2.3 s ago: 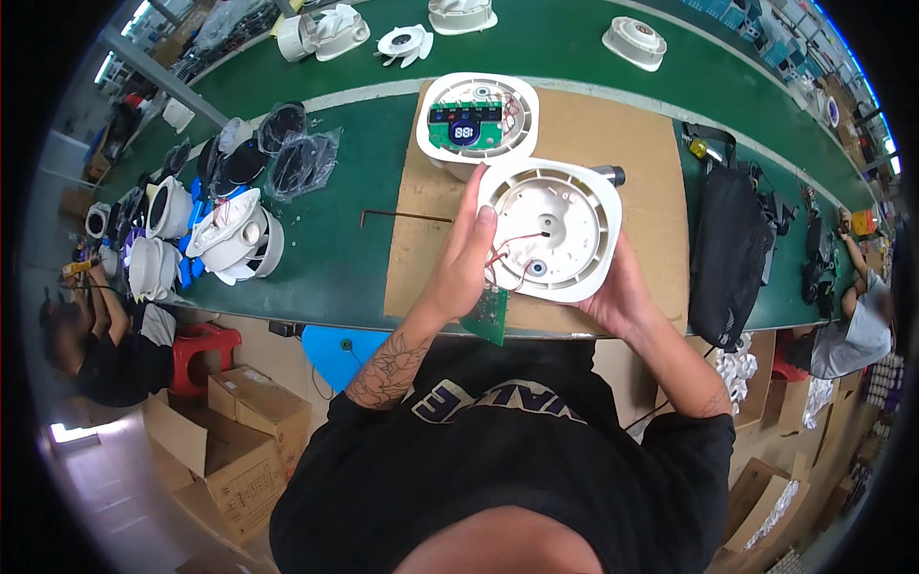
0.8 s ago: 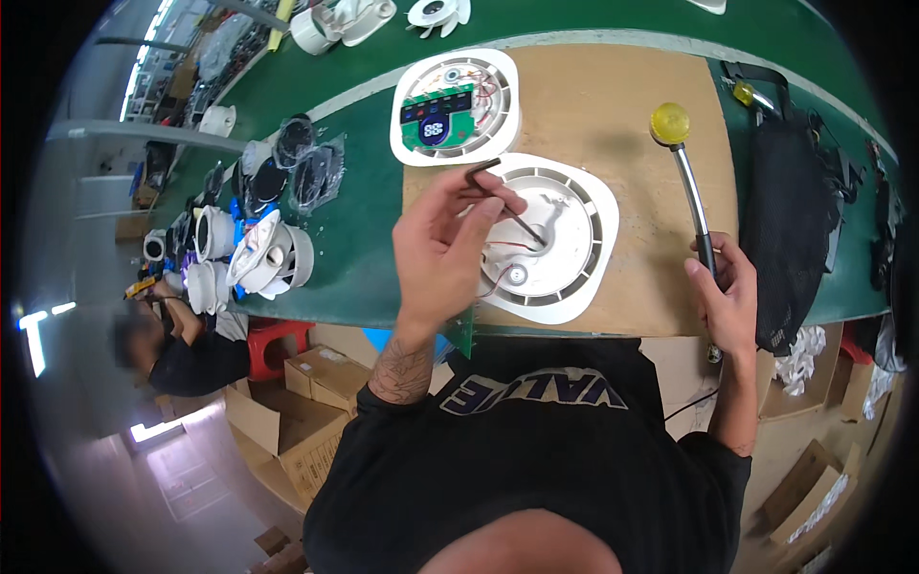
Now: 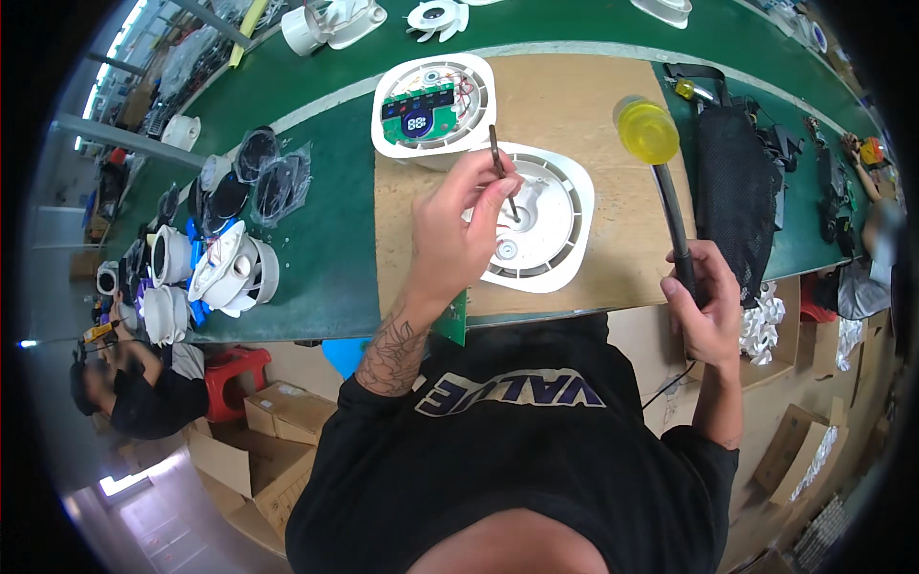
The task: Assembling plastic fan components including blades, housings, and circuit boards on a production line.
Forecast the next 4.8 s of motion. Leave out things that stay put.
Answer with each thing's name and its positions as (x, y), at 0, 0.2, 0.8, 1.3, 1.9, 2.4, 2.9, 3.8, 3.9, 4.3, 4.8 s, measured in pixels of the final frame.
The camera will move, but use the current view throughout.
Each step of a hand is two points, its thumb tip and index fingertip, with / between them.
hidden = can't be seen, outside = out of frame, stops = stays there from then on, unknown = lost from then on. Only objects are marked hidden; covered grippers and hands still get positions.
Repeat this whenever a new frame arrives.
yellow-faced mallet: (668, 201) (659, 195) (644, 193) (629, 179) (663, 149) (659, 157) stops
L-shaped hex key: (503, 175) (523, 172) (527, 189) (521, 196) (524, 189) (520, 185) (506, 194) stops
white fan housing with blade: outside outside outside outside outside outside outside (219, 143) (218, 173) (263, 199) (266, 179)
white fan motor housing: (356, 24) (356, 24) (356, 24) (356, 24) (356, 24) (356, 24) (356, 24) (356, 24) (356, 24) outside outside
white fan blade: (349, 10) (349, 10) (349, 10) (349, 10) (349, 10) (349, 10) (349, 10) (349, 10) (349, 10) outside outside
white plastic ring shroud: (302, 30) (302, 30) (302, 30) (302, 30) (302, 30) (302, 30) (302, 30) (302, 30) (302, 30) (302, 30) outside
left hand: (508, 183)/(510, 170) (523, 198)/(526, 186) (526, 205)/(531, 192) (517, 206)/(526, 196) (532, 203)/(535, 190) (529, 230)/(533, 192) (360, 167)/(368, 157) (258, 215)/(262, 184) (267, 236)/(270, 210) (287, 244)/(287, 231) (290, 273)/(283, 264)
right hand: (666, 281)/(673, 257) (668, 285)/(678, 252) (681, 297)/(686, 238) (690, 301)/(697, 236) (673, 201)/(683, 174) (620, 12)/(626, 24) outside (326, 114)/(325, 120) (320, 132)/(320, 127) outside outside

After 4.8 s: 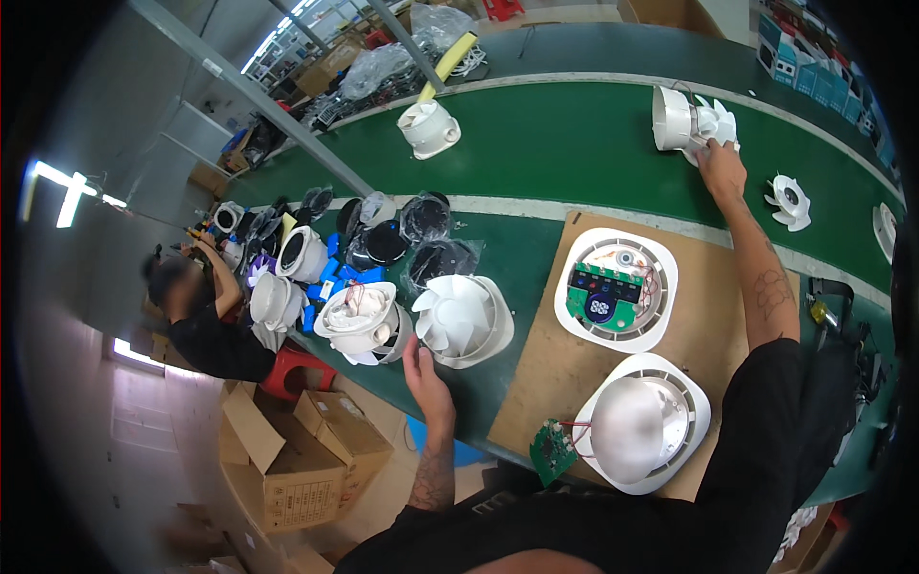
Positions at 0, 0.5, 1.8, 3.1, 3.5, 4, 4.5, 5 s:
white fan motor housing: (707, 145) (670, 150) (647, 203) (713, 318) stops
white fan blade: (714, 123) (678, 123) (648, 171) (723, 295) stops
white plastic ring shroud: (671, 119) (599, 158) (530, 173) (538, 257) stops
white fan assembly with shroud: (428, 128) (428, 128) (428, 128) (511, 118) (507, 118) (497, 123) (485, 174) (464, 208)
left hand: (421, 350)/(416, 334) (431, 349)/(423, 333) (531, 188)/(533, 185) (542, 133)/(533, 144) (523, 139)/(513, 143) (502, 137)/(490, 143) (472, 191)/(460, 198) (445, 236)/(432, 242)
right hand: (702, 153)/(711, 146) (683, 163)/(691, 151) (682, 220)/(685, 201) (767, 390)/(769, 388) (775, 389)/(775, 390) (774, 390)/(773, 390) (775, 380)/(774, 381) (771, 383)/(771, 383)

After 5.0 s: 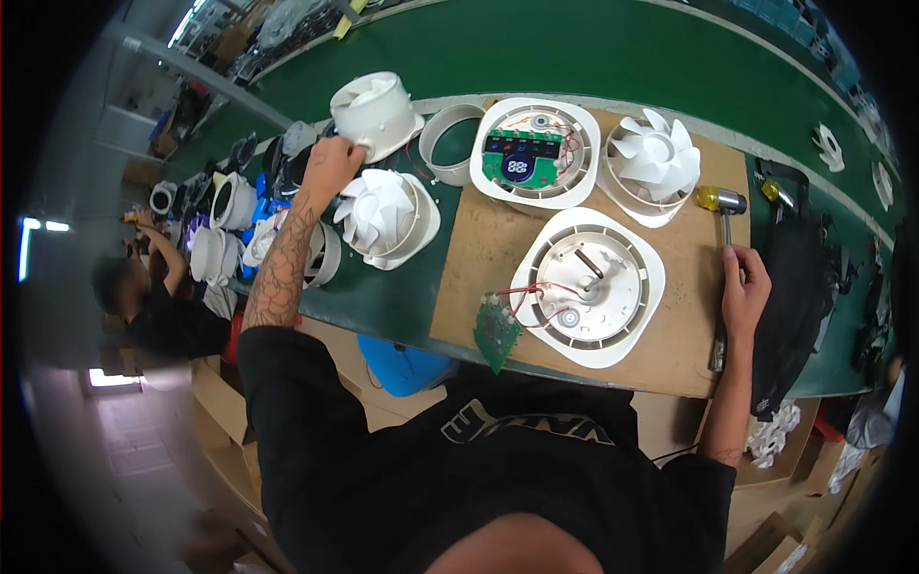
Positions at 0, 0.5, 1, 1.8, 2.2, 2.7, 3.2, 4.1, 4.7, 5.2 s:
white fan housing with dangling circuit board: (587, 287) (587, 287) (587, 287) (586, 285) (622, 316) (686, 346) outside (640, 28) (700, 65) (700, 65)
white fan blade: hidden hidden hidden hidden (570, 336) (638, 323) outside (487, 44) (511, 48) (511, 48)
white plastic ring shroud: hidden hidden hidden hidden (595, 299) (564, 195) (452, 20) (639, 11) stops
white fan motor housing: (646, 178) (646, 178) (646, 178) (646, 178) (646, 178) (646, 178) (646, 178) (646, 178) (646, 178) (656, 198)
white fan blade: (656, 154) (656, 154) (656, 154) (656, 154) (656, 154) (656, 154) (656, 154) (656, 154) (656, 154) (659, 179)
left hand: (361, 148)/(349, 158) (330, 190)/(338, 188) (575, 329)/(561, 243) (576, 356)/(535, 281) (572, 354)/(554, 262) (609, 412)/(580, 294) (627, 70)/outside (501, 69)/(470, 20) (506, 200)/(523, 201) (644, 234)/(632, 195)
right hand: (729, 250)/(729, 252) (731, 273)/(734, 270) (621, 263)/(613, 239) (562, 347)/(585, 297) (594, 362)/(640, 310) (705, 378)/(716, 280) outside (637, 66)/(653, 43) (667, 106)/(670, 132) (683, 123)/(662, 134)

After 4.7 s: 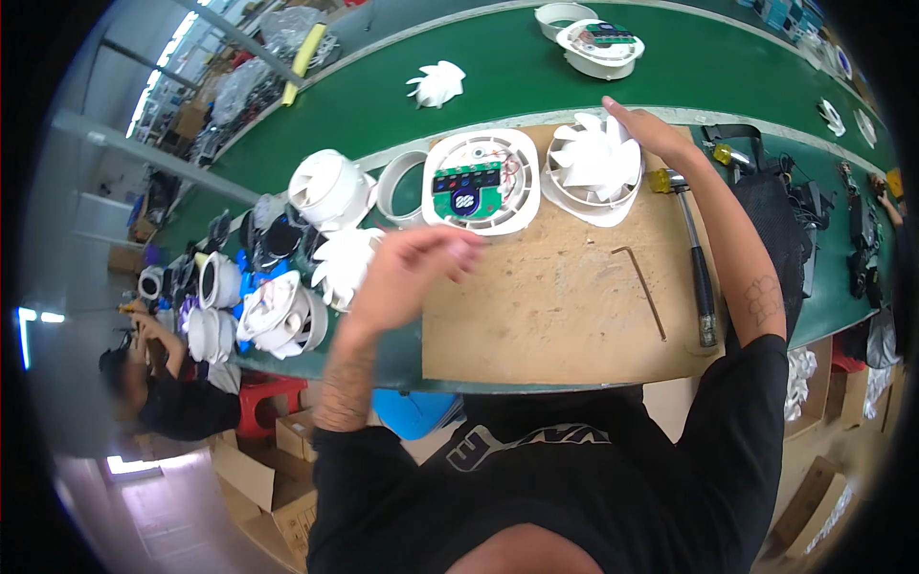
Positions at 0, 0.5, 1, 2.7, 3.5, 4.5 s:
yellow-faced mallet: (692, 241) (692, 241) (692, 241) (692, 241) (692, 241) (651, 284)
L-shaped hex key: (643, 287) (643, 287) (643, 287) (645, 288) (526, 274) (526, 288)
white fan motor housing: (592, 179) (610, 199) (632, 199) (535, 335) stops
white fan blade: (596, 155) (607, 182) (612, 199) hidden hidden hidden
left hand: (459, 237)/(477, 234) (600, 239)/(586, 202) (420, 201)/(416, 194) (442, 346)/(459, 354) (528, 297)/(537, 267) (525, 306)/(534, 299)
right hand: (605, 106)/(615, 130) (623, 119)/(606, 134) (638, 137)/(629, 147) (641, 263)/(655, 263) (532, 310)/(526, 276) (691, 361)/(701, 327)

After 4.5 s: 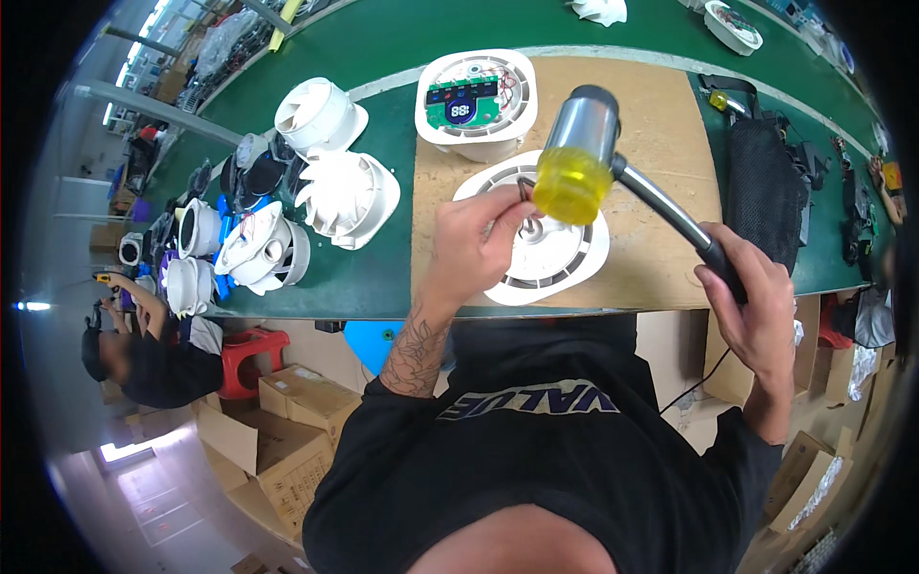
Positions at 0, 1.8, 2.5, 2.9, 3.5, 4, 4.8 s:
yellow-faced mallet: (653, 198) (664, 177) stops
L-shaped hex key: (524, 198) (439, 206) stops
white fan motor housing: (534, 232) (530, 215) (687, 172) (603, 14) outside (678, 5) (678, 5)
white fan blade: hidden hidden (680, 189) (354, 50) (424, 27) (553, 5) (553, 5)
white plastic ring shroud: hidden (505, 260) (542, 212) (542, 212) (542, 212) (542, 212) (563, 6)
left hand: (524, 213)/(533, 207) (529, 289)/(485, 207) (616, 287)/(538, 138) (371, 51)/(322, 39) (435, 38)/(402, 13) (350, 196)/(350, 173) (311, 246)/(318, 234)
right hand: (703, 268)/(711, 230) (556, 294)/(562, 224) (689, 269)/(729, 198) (632, 61)/(656, 22) outside (599, 47)/(593, 19) (577, 24)/(584, 16)

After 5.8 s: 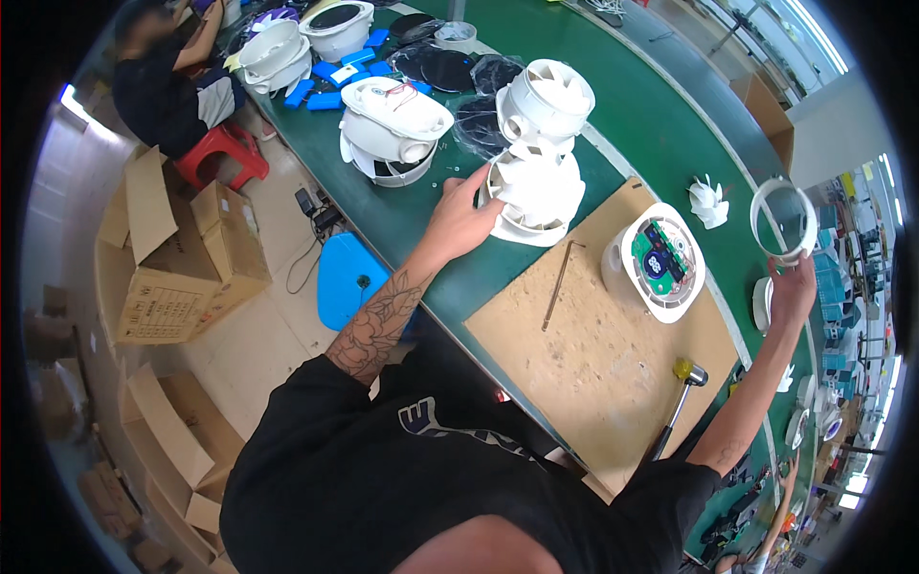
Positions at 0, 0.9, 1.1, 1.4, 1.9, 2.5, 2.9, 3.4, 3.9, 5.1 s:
yellow-faced mallet: (676, 409) (676, 409) (676, 409) (676, 409) (676, 409) (676, 409) (679, 413) (712, 447) (729, 462) (687, 457)
L-shaped hex key: (559, 283) (559, 283) (559, 283) (559, 283) (559, 283) (559, 283) (557, 256) (676, 403) hidden (519, 236)
white fan housing with blade: (531, 192) (519, 204) (524, 253) (566, 322) (632, 392) (633, 414) (633, 414) (633, 414) (633, 414) (653, 405)
white plastic ring shroud: (783, 221) (581, 268) (535, 223) (582, 303) (632, 384) (579, 386) (579, 386) hidden hidden (610, 396)
left hand: (504, 205)/(486, 169) (479, 202)/(484, 172) (475, 242)/(480, 185) (508, 293)/(542, 244) (628, 412)/(669, 369) (581, 359)/(595, 350) (548, 262)/(554, 243) (653, 401)/(659, 404) (645, 402)/(649, 405) (600, 427)/(634, 360)
right hand: (799, 251)/(793, 242) (631, 230)/(611, 210) (595, 201)/(576, 197) (634, 307)/(614, 285) (636, 405)/(672, 383) (649, 454)/(669, 447) (660, 436)/(663, 438) (670, 474)/(671, 471) (679, 516)/(717, 493) (620, 440)/(646, 433)

